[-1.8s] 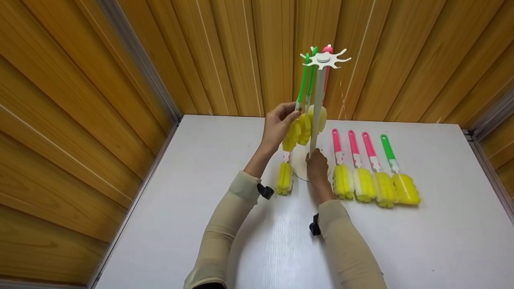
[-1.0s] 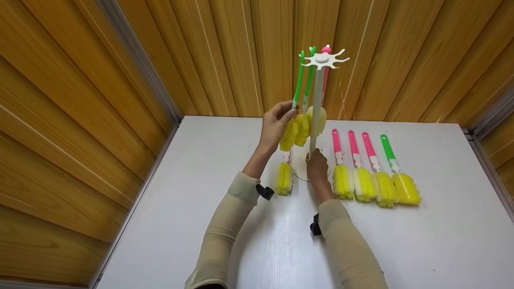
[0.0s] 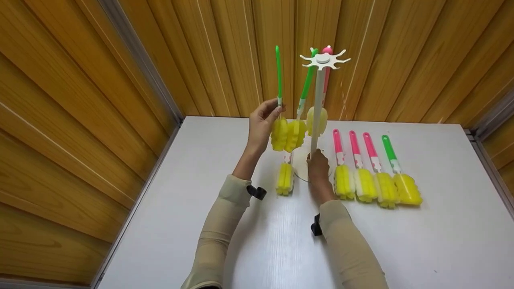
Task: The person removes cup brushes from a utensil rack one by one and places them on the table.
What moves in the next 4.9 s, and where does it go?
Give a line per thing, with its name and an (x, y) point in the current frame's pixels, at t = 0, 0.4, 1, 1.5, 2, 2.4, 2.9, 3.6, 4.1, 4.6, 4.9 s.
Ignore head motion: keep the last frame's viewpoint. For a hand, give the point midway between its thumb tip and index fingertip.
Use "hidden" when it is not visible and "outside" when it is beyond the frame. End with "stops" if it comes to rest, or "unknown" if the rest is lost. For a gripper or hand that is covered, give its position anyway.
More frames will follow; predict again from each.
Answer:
green-handled yellow sponge cup brush: (279, 101) (273, 103) (268, 115) (263, 125) (260, 135) (260, 141) (258, 141) (260, 145) (265, 148) stops
left hand: (286, 107) (279, 109) (274, 120) (268, 129) (266, 139) (265, 143) (262, 144) (263, 147) (267, 151) stops

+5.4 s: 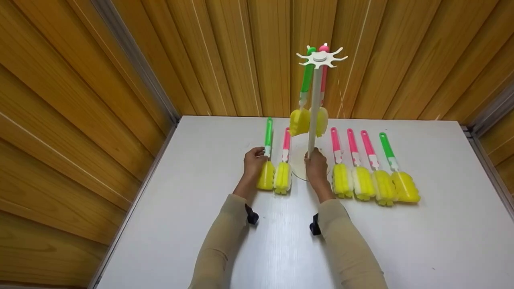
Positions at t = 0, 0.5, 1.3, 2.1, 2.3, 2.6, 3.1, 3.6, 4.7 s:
green-handled yellow sponge cup brush: (267, 153) (267, 150) (268, 156) (270, 157) (270, 157) (270, 157) (270, 156) (271, 156) (271, 168)
left hand: (270, 156) (269, 152) (271, 156) (273, 157) (273, 157) (274, 157) (273, 155) (274, 156) (284, 131)

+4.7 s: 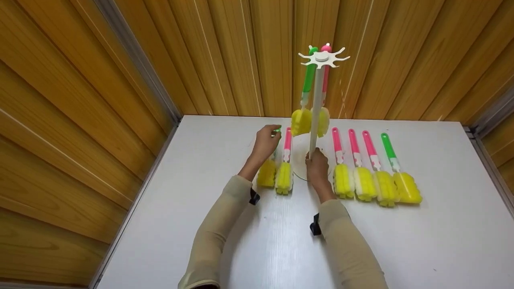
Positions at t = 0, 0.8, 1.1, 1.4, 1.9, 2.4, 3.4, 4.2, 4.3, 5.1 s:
green-handled yellow sponge cup brush: (305, 94) (305, 94) (306, 95) (306, 95) (305, 96) (300, 98) (298, 100) (292, 96) (290, 98) (282, 106)
left hand: (286, 131) (309, 107) (313, 103) (314, 105) (312, 108) (305, 112) (303, 114) (299, 111) (297, 112) (290, 119)

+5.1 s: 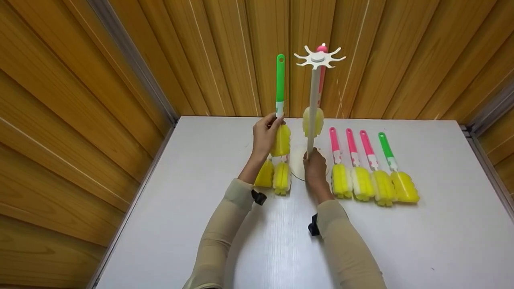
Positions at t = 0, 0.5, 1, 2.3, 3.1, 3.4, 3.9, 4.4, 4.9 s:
green-handled yellow sponge cup brush: (279, 107) (277, 114) (273, 120) (255, 130) (251, 134) (250, 134) stops
left hand: (287, 119) (283, 124) (280, 131) (263, 135) (258, 139) (256, 139) (255, 137) (253, 137) (251, 140)

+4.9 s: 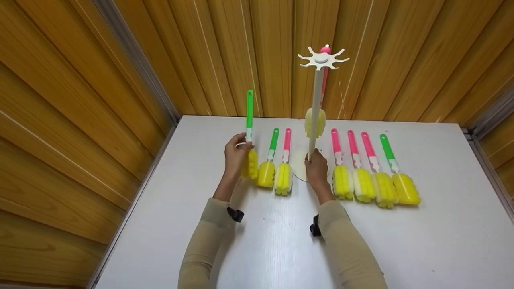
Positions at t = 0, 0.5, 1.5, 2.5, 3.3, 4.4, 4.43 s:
green-handled yellow sponge cup brush: (249, 136) (249, 138) (250, 145) (258, 153) stops
left hand: (253, 140) (251, 142) (253, 150) (261, 155) stops

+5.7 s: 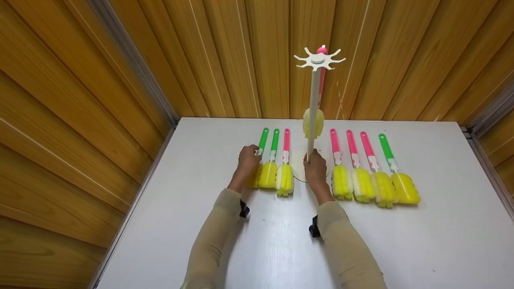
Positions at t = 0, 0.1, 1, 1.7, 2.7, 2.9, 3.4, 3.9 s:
left hand: (264, 154) (266, 152) (303, 116) (317, 102) stops

